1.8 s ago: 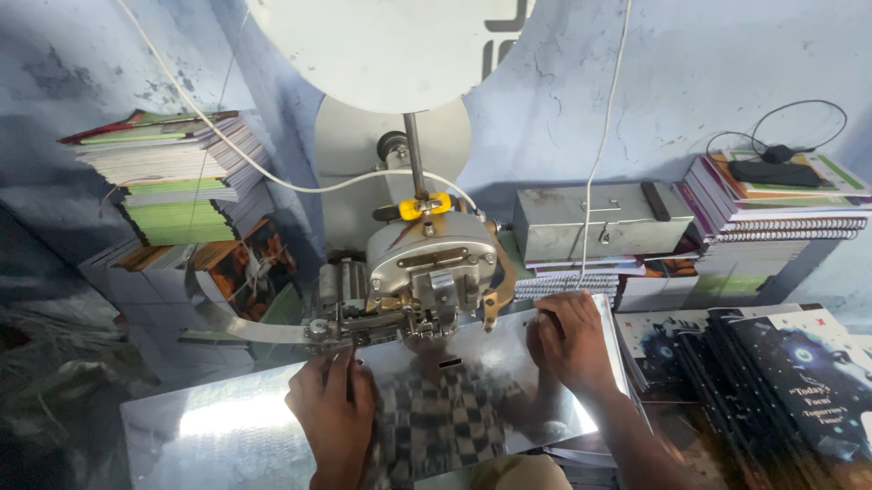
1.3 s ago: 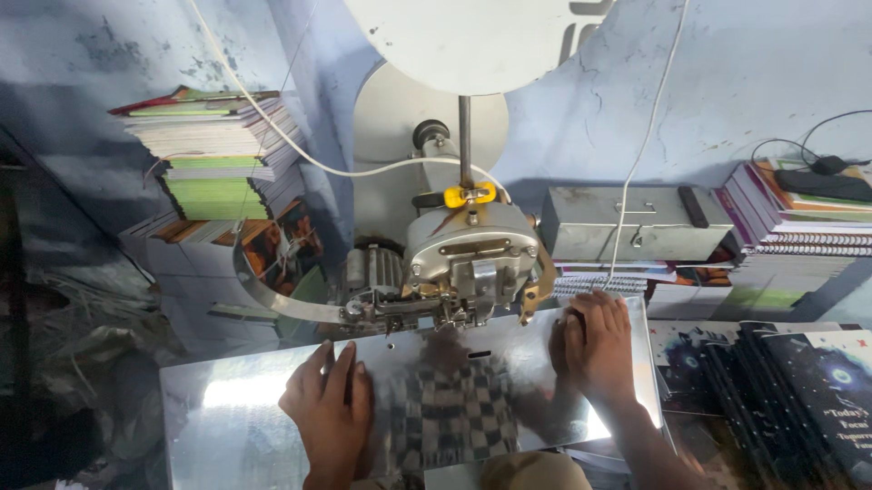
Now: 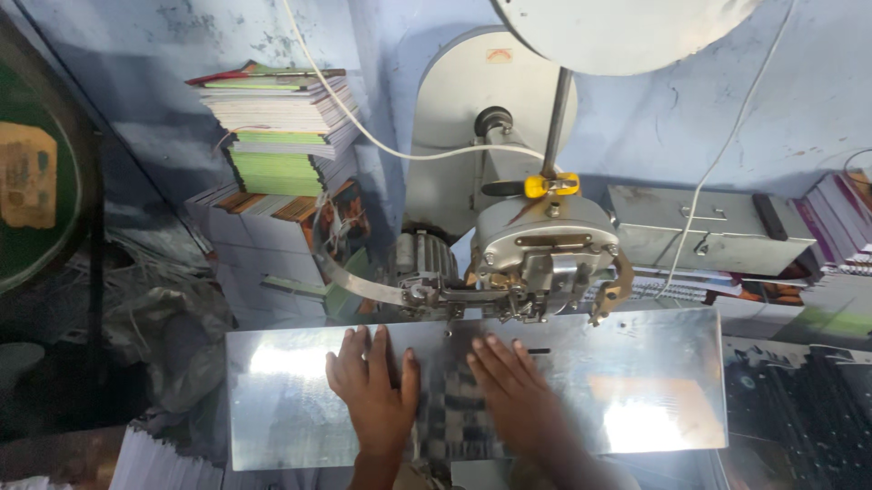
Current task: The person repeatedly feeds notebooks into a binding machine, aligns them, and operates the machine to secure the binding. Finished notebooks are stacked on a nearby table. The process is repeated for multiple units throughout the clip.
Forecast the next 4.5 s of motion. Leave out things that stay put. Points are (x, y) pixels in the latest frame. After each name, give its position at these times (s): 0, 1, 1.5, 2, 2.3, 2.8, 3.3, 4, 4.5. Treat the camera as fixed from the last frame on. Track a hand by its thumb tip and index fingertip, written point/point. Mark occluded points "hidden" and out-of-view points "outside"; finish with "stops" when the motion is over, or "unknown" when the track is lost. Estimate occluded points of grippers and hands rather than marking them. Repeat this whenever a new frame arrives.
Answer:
left hand: (408, 355)/(379, 330) (373, 359)/(360, 332) (375, 365)/(339, 339) (363, 367)/(335, 342) (345, 373)/(325, 345) (223, 396)/(192, 370) outside outside outside
right hand: (496, 396)/(474, 356) (427, 377)/(414, 340) (385, 374)/(372, 333) (372, 369)/(389, 316) stops

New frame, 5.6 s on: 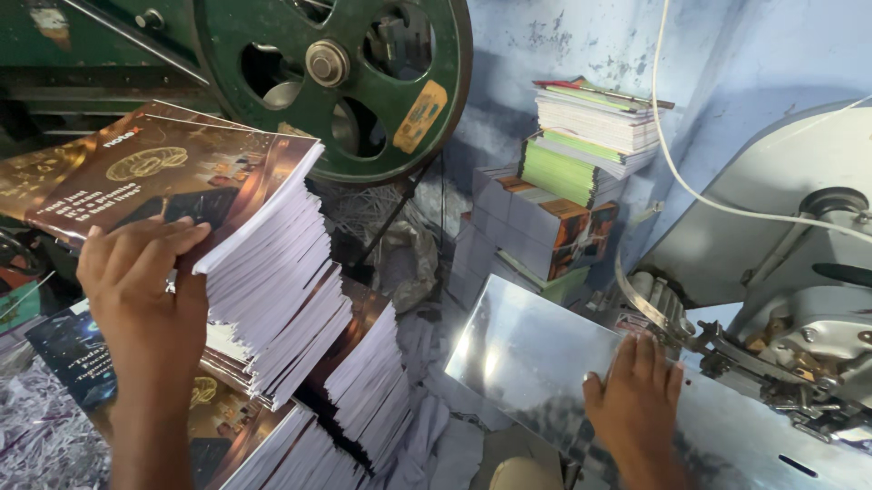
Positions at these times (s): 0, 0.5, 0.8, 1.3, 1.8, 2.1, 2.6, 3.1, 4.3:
brown noteX notebook: (153, 180) (172, 192) (178, 202) (205, 215) (243, 227) (299, 247) (437, 294) (523, 335) (602, 387)
left hand: (191, 265)/(202, 240) (212, 293)/(229, 260) (227, 303)/(243, 268) (281, 310)/(288, 283) (320, 339)/(334, 307) (367, 355)/(356, 314) (372, 343)/(393, 313) (421, 366)/(434, 320) (596, 349)/(606, 290)
right hand: (589, 376)/(633, 335) (446, 365)/(438, 351) (409, 324)/(402, 314) (356, 257)/(321, 299) (365, 288)/(355, 292) (413, 308)/(403, 302) (542, 359)/(524, 347) (612, 409)/(592, 389) (672, 456)/(666, 424)

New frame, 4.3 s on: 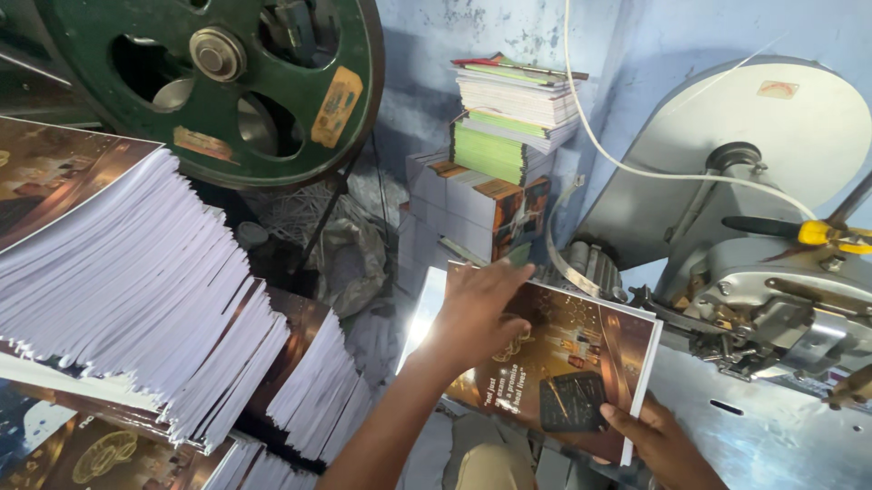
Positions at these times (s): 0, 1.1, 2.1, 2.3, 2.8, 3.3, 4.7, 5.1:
brown noteX notebook: (538, 361) (539, 367) (530, 370) (529, 373) (505, 382) (476, 369) (420, 354) (398, 354)
left hand: (525, 326)/(528, 266) (531, 330)/(537, 309) (439, 326)/(440, 321) (437, 346)/(442, 345) (408, 382)/(428, 376) (403, 392)/(407, 384) (344, 384)/(348, 377) (301, 372)/(321, 373)
right hand: (610, 413)/(603, 383) (608, 417)/(604, 381) (610, 423)/(599, 403) (609, 421)/(598, 403) (589, 413)/(576, 391) (566, 389)/(551, 369) (538, 422)/(513, 383) (508, 429)/(483, 406)

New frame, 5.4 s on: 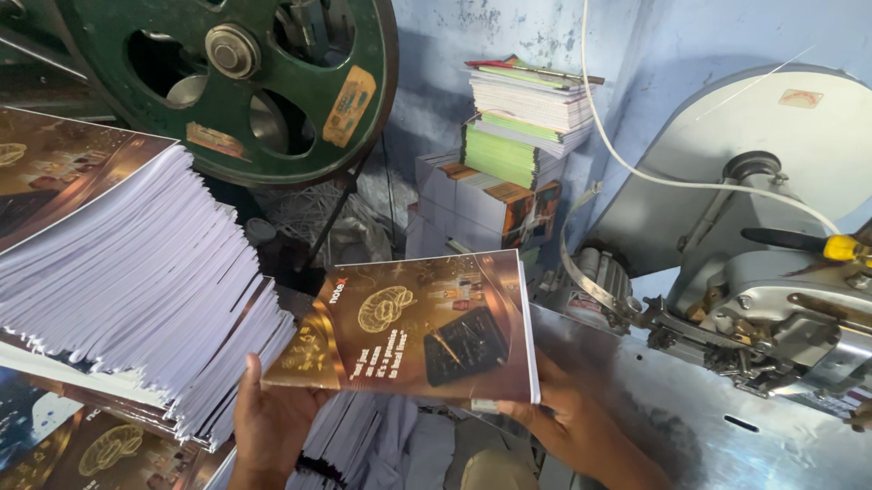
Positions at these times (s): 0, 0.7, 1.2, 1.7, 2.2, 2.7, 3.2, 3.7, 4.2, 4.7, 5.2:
brown noteX notebook: (409, 331) (454, 328) (470, 341) (482, 351) (496, 355) (519, 371) (548, 381) (583, 395) (615, 408) (647, 419) (661, 426)
left hand: (250, 358)/(311, 338) (359, 296)/(366, 283) (406, 267)/(393, 246) (425, 276)/(410, 254) (437, 280)/(420, 262) (457, 285)/(442, 266) (485, 301)/(477, 283) (510, 318)/(507, 297) (538, 329)/(535, 309) (565, 341)/(566, 323) (577, 343)/(579, 323)
right hand: (504, 411)/(487, 391) (528, 364)/(516, 346) (552, 343)/(545, 329) (557, 343)/(576, 353) (571, 349)/(592, 376) (597, 358)/(615, 385) (633, 374)/(649, 405) (678, 389)/(684, 412) (715, 406)/(720, 433) (749, 422)/(768, 443) (764, 425)/(803, 388)

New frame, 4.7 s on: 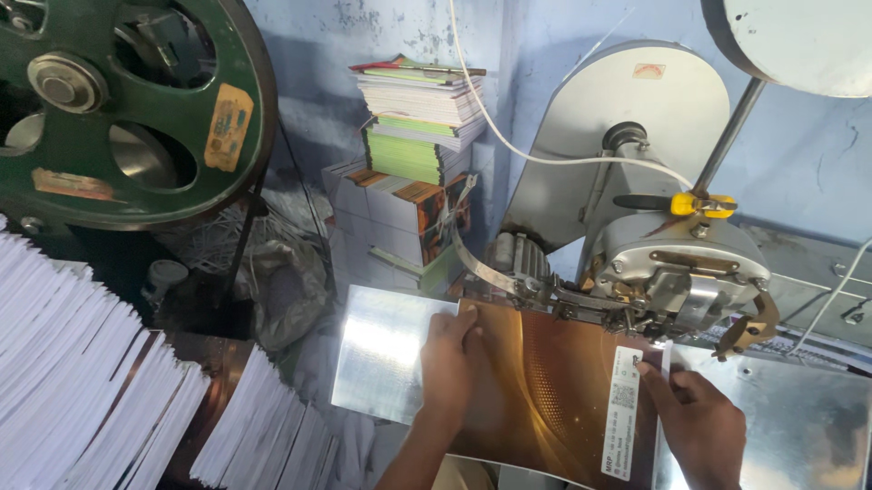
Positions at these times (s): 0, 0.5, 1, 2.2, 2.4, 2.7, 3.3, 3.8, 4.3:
brown noteX notebook: (559, 391) (568, 395) (571, 396) (585, 401) (593, 403) (614, 407) (630, 410) (641, 415) (643, 417)
left hand: (474, 332)/(473, 314) (485, 332)/(484, 312) (491, 332)/(488, 313) (506, 338)/(503, 321) (515, 341)/(514, 324) (537, 345)/(534, 327) (555, 349)/(553, 328) (564, 352)/(561, 330) (566, 354)/(562, 332)
right hand: (644, 373)/(664, 388) (653, 374)/(679, 333) (659, 379)/(679, 338) (670, 378)/(693, 337) (672, 380)/(692, 336) (663, 375)/(686, 336) (663, 377)/(678, 339) (673, 378)/(687, 334) (676, 380)/(688, 334)

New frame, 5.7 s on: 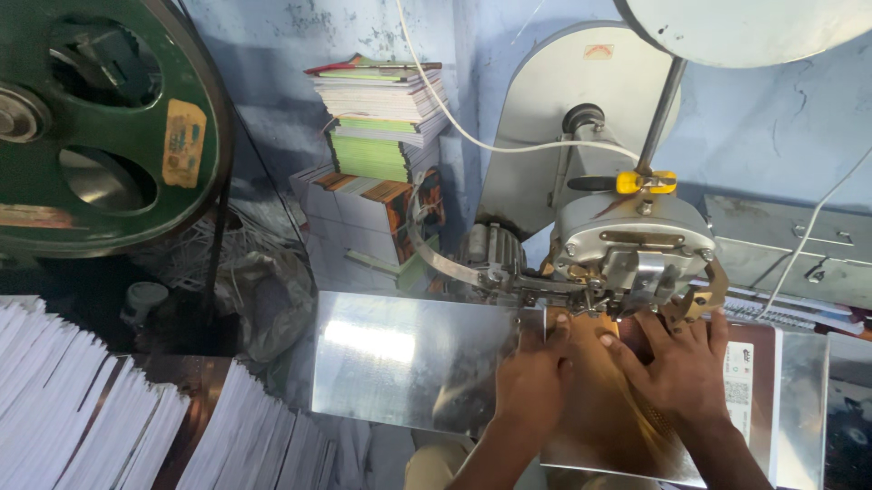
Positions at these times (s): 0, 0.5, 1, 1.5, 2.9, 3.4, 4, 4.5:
brown noteX notebook: (661, 399) (673, 403) (690, 403) (691, 406) (722, 406) (733, 406) (776, 400) (798, 386)
left hand: (567, 363)/(567, 316) (583, 370)/(580, 326) (596, 373)/(594, 326) (596, 372)/(593, 325) (626, 380)/(622, 328) (635, 386)/(629, 327) (633, 381)/(621, 331) (621, 388)/(618, 332)
right hand: (609, 347)/(640, 312) (623, 355)/(661, 316) (637, 354)/(670, 313) (638, 353)/(670, 311) (736, 382)/(708, 311) (752, 380)/(729, 313) (804, 367)/(801, 337) (849, 358)/(860, 342)

